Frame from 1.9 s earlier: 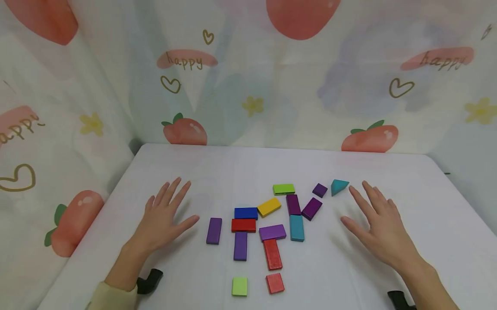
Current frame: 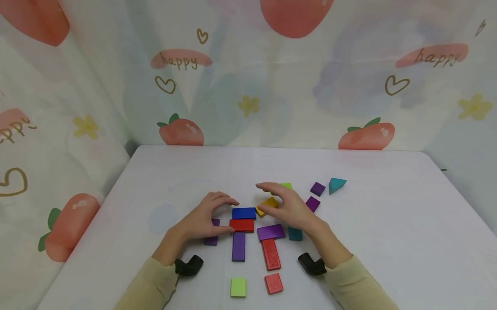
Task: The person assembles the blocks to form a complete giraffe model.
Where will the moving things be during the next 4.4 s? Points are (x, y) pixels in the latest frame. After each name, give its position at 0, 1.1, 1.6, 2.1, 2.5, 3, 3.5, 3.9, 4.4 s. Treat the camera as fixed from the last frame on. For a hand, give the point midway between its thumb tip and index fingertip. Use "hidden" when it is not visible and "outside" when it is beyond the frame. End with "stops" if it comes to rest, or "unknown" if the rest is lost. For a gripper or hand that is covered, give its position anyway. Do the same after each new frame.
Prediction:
right hand: (266, 197) (259, 214) (260, 208) stops

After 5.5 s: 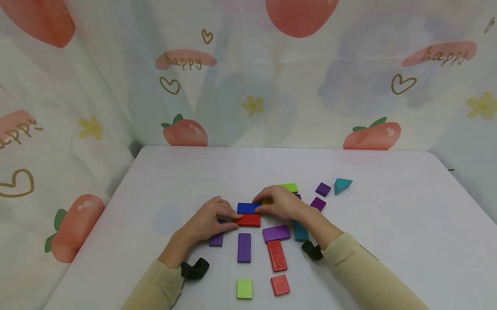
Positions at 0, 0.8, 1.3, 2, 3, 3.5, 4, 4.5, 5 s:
right hand: (263, 206) (263, 205) (266, 201) (281, 214) (288, 232) (288, 228) stops

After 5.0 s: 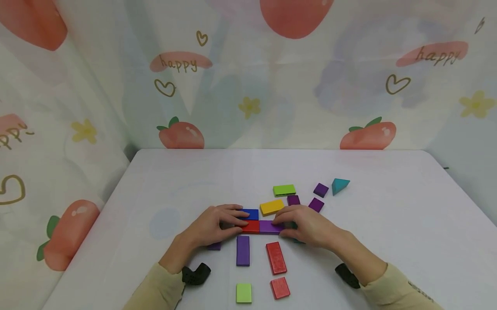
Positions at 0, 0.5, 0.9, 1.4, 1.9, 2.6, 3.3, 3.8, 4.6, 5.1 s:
right hand: (284, 230) (284, 230) (286, 216) (285, 206) (286, 211) (284, 213) (281, 214) (281, 214) (282, 221) (282, 222)

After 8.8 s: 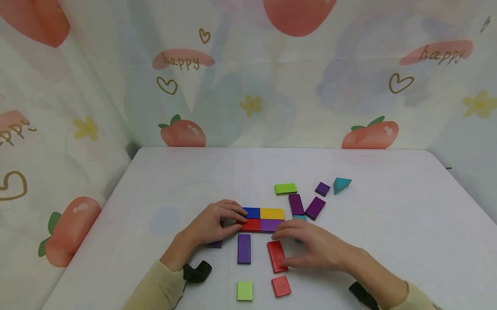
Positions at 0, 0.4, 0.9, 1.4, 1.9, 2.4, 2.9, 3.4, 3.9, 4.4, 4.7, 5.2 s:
light red rectangular block: (277, 257) (277, 257) (279, 256) (283, 250) (282, 250) (282, 249) stops
right hand: (284, 251) (286, 260) (287, 259) (290, 250) (286, 230) stops

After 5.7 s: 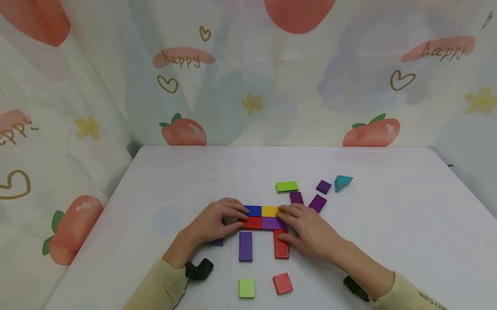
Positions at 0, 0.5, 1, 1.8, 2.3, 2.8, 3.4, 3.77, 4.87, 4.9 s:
left hand: (255, 222) (255, 222) (256, 222) (256, 245) (256, 254) (255, 254) (253, 250) (252, 249) (258, 264) (258, 266)

